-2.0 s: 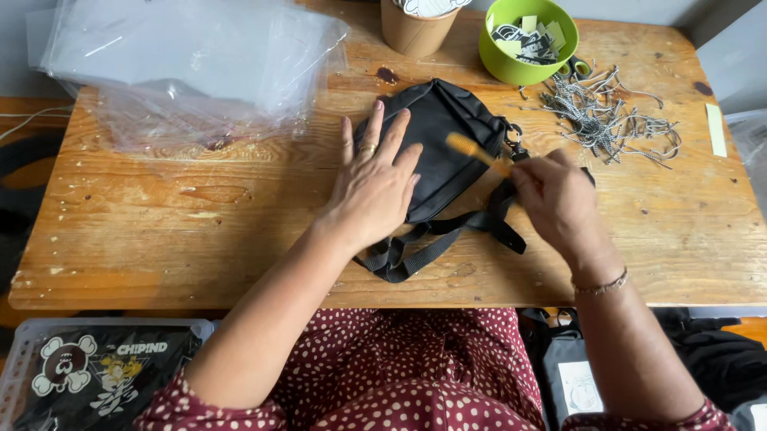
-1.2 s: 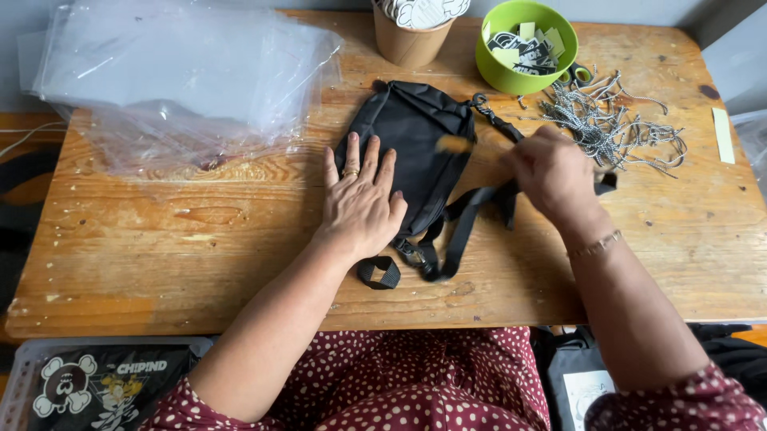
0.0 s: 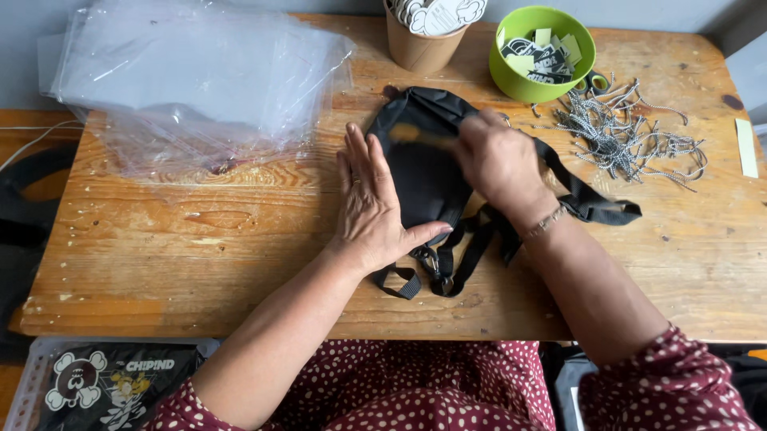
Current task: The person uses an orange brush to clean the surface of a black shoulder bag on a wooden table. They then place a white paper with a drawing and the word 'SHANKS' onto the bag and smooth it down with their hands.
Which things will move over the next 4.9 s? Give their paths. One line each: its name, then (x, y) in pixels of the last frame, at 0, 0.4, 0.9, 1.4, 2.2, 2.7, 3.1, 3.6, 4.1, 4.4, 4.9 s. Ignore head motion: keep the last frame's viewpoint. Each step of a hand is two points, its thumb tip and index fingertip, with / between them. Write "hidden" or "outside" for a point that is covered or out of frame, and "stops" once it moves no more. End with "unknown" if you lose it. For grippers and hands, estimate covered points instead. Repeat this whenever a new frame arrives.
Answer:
orange toothbrush: (436, 141) (441, 140) (429, 125) (431, 137) (404, 157) (463, 116) (448, 149) (435, 145) (439, 138) (425, 189) (446, 239)
black shoulder bag: (422, 165) (424, 164) (422, 167) (424, 170) (425, 177) (428, 186) (425, 194) stops
left hand: (450, 231)/(372, 136) (449, 236)/(368, 133) (450, 242)/(371, 133) (453, 238)/(394, 147) (458, 243)/(404, 180) (461, 242)/(401, 185) (396, 191)/(376, 160) (376, 164)/(367, 171) (373, 157)/(368, 165) (389, 153)/(378, 147) (393, 153)/(384, 147)
right hand: (449, 149)/(470, 145) (453, 151)/(471, 147) (440, 135)/(459, 132) (441, 145)/(464, 146) (415, 161)/(434, 159) (474, 129)/(494, 130) (466, 155)/(477, 150) (447, 153)/(460, 151) (455, 144)/(466, 143) (437, 187)/(447, 181) (467, 234)/(473, 229)

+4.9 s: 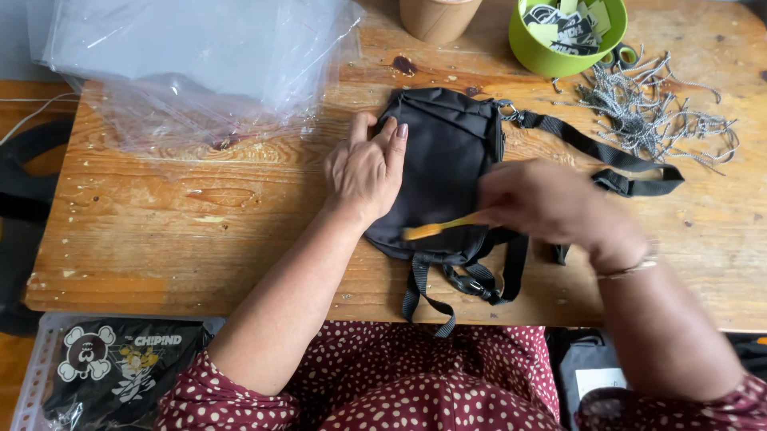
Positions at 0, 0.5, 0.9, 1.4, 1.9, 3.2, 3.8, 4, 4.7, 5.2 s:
orange toothbrush: (455, 223) (454, 229) (428, 225) (490, 160) (465, 149) (438, 114) (491, 116) (442, 126) (509, 119) (529, 139)
black shoulder bag: (434, 176) (436, 176) (439, 174) (439, 175) (437, 176) (442, 177) (449, 196) stops
left hand: (403, 130)/(393, 124) (403, 132)/(400, 127) (402, 132)/(395, 125) (402, 137)/(394, 124) (405, 151)/(394, 124) (412, 162)/(389, 126) (414, 159)/(392, 134) (442, 169)/(409, 122) (444, 181)/(416, 131) (444, 184)/(428, 130)
right hand: (478, 218)/(484, 213) (473, 230)/(507, 225) (450, 229)/(461, 227) (506, 172)/(519, 170) (481, 155)/(496, 151) (457, 120)/(462, 118) (516, 141)/(514, 117) (477, 151)/(456, 133) (532, 151)/(514, 134) (556, 168)/(542, 154)

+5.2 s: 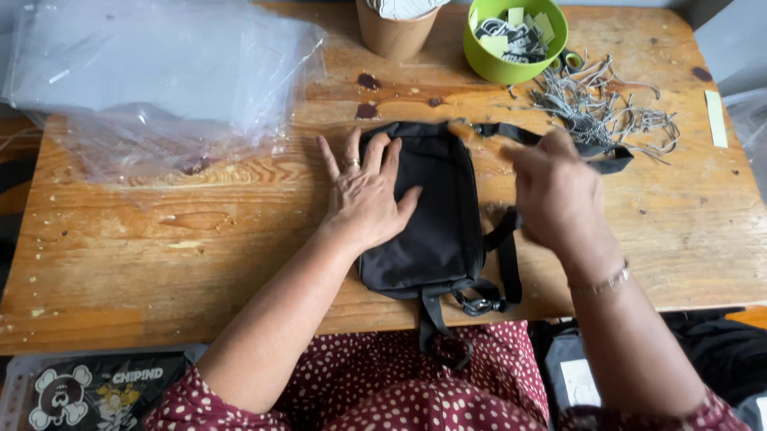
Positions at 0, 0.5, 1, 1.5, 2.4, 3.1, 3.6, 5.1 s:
orange toothbrush: (489, 144) (432, 143) (418, 141) (417, 142) (471, 191) (455, 166) (452, 155) (478, 170)
left hand: (415, 192)/(395, 143) (423, 195)/(387, 127) (423, 199)/(384, 123) (424, 197)/(386, 127) (427, 199)/(400, 131) (424, 198)/(401, 144) (423, 199)/(389, 136) (410, 169)/(412, 144)
right hand: (517, 169)/(503, 157) (459, 144)/(448, 145) (444, 135)/(431, 141) (444, 139)/(428, 142) (500, 206)/(484, 200) (479, 185)/(466, 174) (484, 161)/(464, 162) (510, 181)/(497, 171)

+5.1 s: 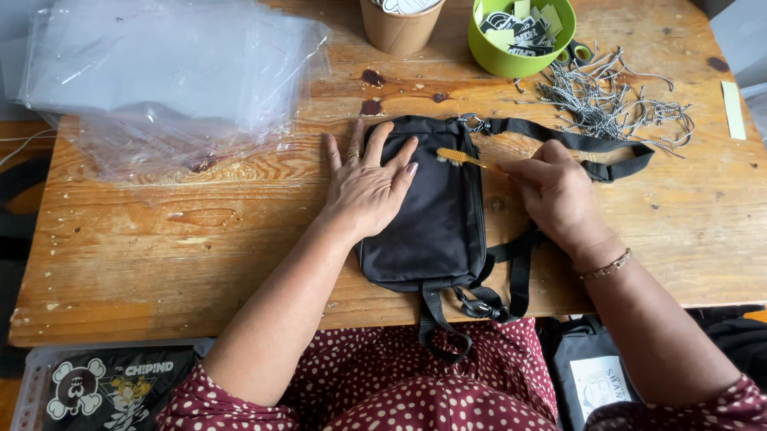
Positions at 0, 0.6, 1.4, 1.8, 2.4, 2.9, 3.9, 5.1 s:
orange toothbrush: (482, 164) (494, 175) (477, 210) (458, 255) (508, 242) (499, 244) (589, 149) (506, 218)
left hand: (413, 164)/(415, 138) (412, 166)/(414, 140) (405, 154)/(411, 136) (416, 168)/(410, 137) (414, 167)/(411, 137) (412, 163)/(411, 136) (411, 154)/(392, 121) (433, 183)/(415, 131)
right hand: (515, 174)/(502, 165) (521, 184)/(509, 176) (506, 210)/(486, 206) (486, 248)/(471, 256) (541, 238)/(524, 238) (533, 240)/(513, 240) (633, 158)/(613, 143) (550, 218)/(515, 209)

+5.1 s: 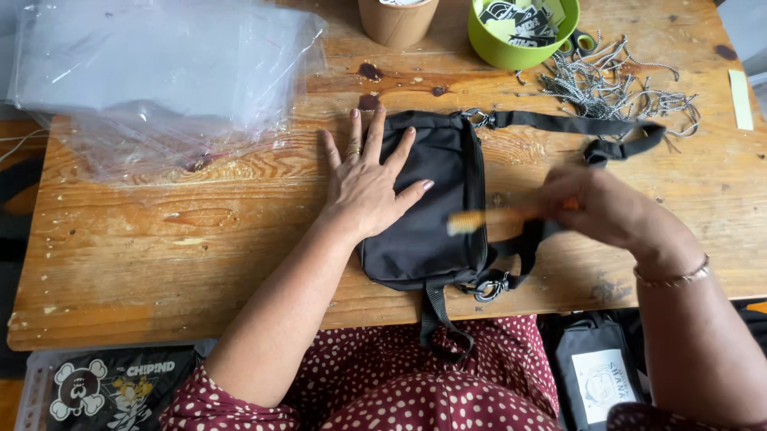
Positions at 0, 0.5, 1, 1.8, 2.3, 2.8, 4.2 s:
orange toothbrush: (506, 214) (560, 135) (494, 133) (423, 236) (420, 163) (420, 151) (565, 128)
left hand: (431, 181)/(413, 128) (414, 177)/(412, 131) (377, 153)/(367, 133) (374, 141)/(369, 127) (364, 149)/(368, 130) (373, 147)/(370, 135) (378, 147)/(375, 141)
right hand: (551, 214)/(516, 206) (599, 152)/(578, 133) (534, 157)/(514, 137) (469, 242)/(431, 235) (466, 178)/(432, 160) (464, 174)/(435, 158) (589, 159)/(578, 134)

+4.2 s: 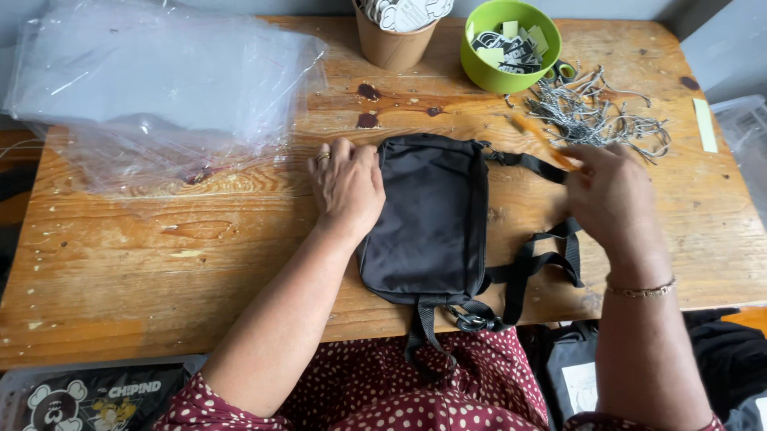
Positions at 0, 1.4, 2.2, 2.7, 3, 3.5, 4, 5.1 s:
orange toothbrush: (551, 147) (440, 212) (470, 160) (442, 135) (484, 138) (498, 135) (524, 153) (418, 250)
black shoulder bag: (424, 218) (416, 192) (418, 189) (419, 191) (420, 192) (419, 192) (417, 194) (417, 200)
left hand: (376, 162)/(373, 156) (376, 160)/(340, 108) (436, 237)/(369, 135) (431, 236)/(370, 146) (435, 233)/(368, 145) (434, 234)/(369, 146) (431, 236)/(368, 147) (420, 195)/(375, 147)
right hand: (574, 176)/(563, 152) (452, 246)/(461, 221) (490, 171)/(488, 162) (456, 145)/(472, 144) (511, 146)/(522, 155) (528, 144)/(533, 149) (535, 156)/(543, 163) (439, 247)/(455, 246)

